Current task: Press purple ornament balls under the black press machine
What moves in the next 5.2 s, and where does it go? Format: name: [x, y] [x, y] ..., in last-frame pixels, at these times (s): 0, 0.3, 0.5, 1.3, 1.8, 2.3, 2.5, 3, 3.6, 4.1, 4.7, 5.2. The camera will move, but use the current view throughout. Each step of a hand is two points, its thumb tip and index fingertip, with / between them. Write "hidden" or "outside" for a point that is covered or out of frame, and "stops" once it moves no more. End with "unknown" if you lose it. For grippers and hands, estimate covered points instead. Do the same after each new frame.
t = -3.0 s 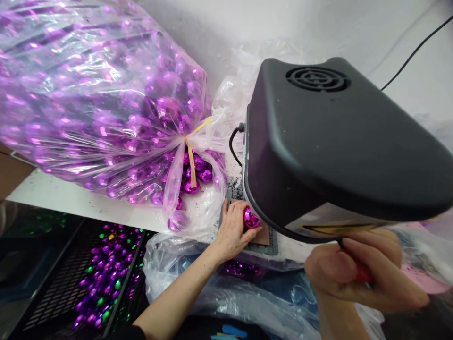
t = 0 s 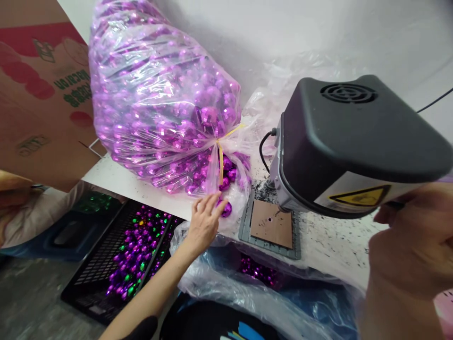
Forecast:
purple faceted ornament ball: [225, 209] [227, 200] [224, 201] [256, 218] [263, 211] [276, 218] [276, 218] [275, 218] [276, 217] [276, 218] [273, 220] hidden
red-handled press lever: hidden outside outside outside outside outside outside outside [391, 263] [371, 263] hidden hidden
left hand: [213, 214]/[224, 201] [228, 206]/[231, 191] [228, 210]/[218, 188] [255, 221]/[257, 209] [266, 213]/[261, 199] [278, 226]/[276, 208] [279, 223]/[278, 207] [282, 227]/[279, 210] [282, 226]/[280, 208] [286, 225]/[283, 209] [279, 231]/[279, 215] [227, 184]/[231, 177]

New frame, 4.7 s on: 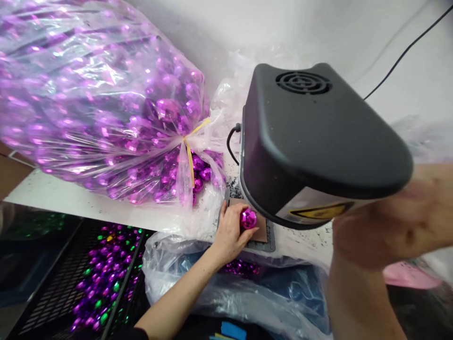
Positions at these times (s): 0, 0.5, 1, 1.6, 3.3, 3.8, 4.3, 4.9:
purple faceted ornament ball: hidden hidden [229, 215] [246, 216] [249, 216] [249, 216] [274, 281] hidden
red-handled press lever: hidden hidden hidden [402, 152] [335, 255] hidden hidden hidden
left hand: [254, 229]/[253, 213] [199, 187]/[203, 179] [229, 217]/[227, 201] [252, 222]/[248, 207] [259, 224]/[253, 211] [259, 224]/[253, 207] [257, 264]/[248, 224] [206, 210]/[200, 190]
right hand: [396, 186]/[351, 179] [423, 151]/[358, 169] [383, 124]/[354, 154] [385, 121]/[355, 156] [311, 243]/[310, 239] unknown

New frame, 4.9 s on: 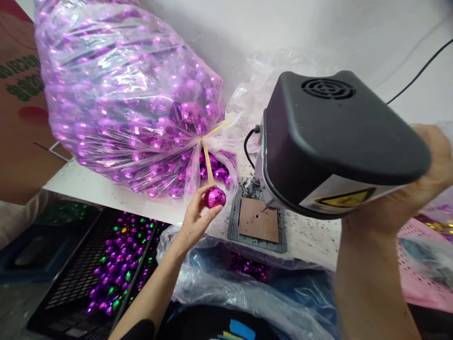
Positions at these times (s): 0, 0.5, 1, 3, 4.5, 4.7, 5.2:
purple faceted ornament ball: [215, 198] [248, 216] [260, 213] [262, 214] hidden hidden hidden
purple faceted ornament ball: hidden hidden hidden hidden [237, 208] [247, 209] [263, 216]
left hand: [220, 205]/[215, 187] [256, 223]/[251, 207] [271, 220]/[261, 208] [274, 219]/[264, 205] [235, 205]/[238, 192] [253, 216]/[249, 196] [268, 226]/[265, 206]
right hand: [408, 128]/[386, 162] [418, 125]/[372, 157] [433, 125]/[372, 154] [386, 225]/[358, 211] [400, 125]/[385, 160] [402, 124]/[373, 155] [406, 124]/[372, 154]

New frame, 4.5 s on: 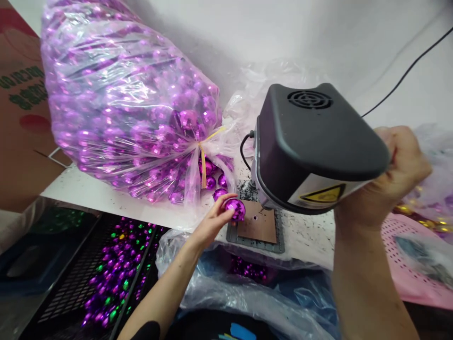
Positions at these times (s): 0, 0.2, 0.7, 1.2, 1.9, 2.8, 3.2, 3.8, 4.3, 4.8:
purple faceted ornament ball: [235, 210] [245, 210] [261, 218] [259, 216] [260, 214] [259, 220] [257, 264] hidden hidden hidden
purple faceted ornament ball: [220, 195] [220, 195] [220, 195] [220, 195] [220, 195] [220, 195] [209, 201] [253, 217] [249, 208] [249, 207]
red-handled press lever: hidden hidden hidden [413, 181] [340, 241] hidden hidden [413, 186] [410, 186] [403, 164]
left hand: [234, 207]/[236, 195] [251, 218]/[247, 198] [267, 227]/[263, 208] [268, 222]/[263, 210] [270, 223]/[264, 208] [265, 230]/[262, 212] [220, 219]/[226, 206] [258, 227]/[249, 208] [253, 213]/[247, 203] [248, 208]/[246, 199]
right hand: [375, 131]/[367, 161] [376, 130]/[356, 157] [379, 130]/[355, 156] [398, 160]/[362, 173] [333, 236]/[327, 235] [395, 186]/[357, 187] [390, 167]/[362, 170] [409, 163]/[362, 174] [399, 161]/[361, 169] [395, 139]/[361, 159]

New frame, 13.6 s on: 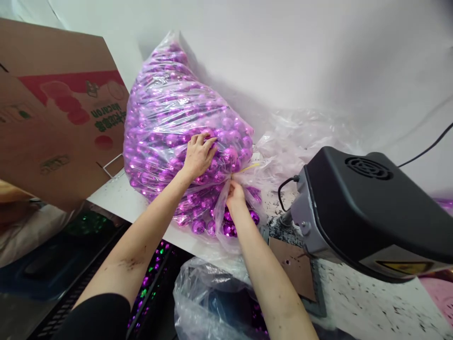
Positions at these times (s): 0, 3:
left hand: [215, 145]/[216, 137] [233, 180]/[234, 170]

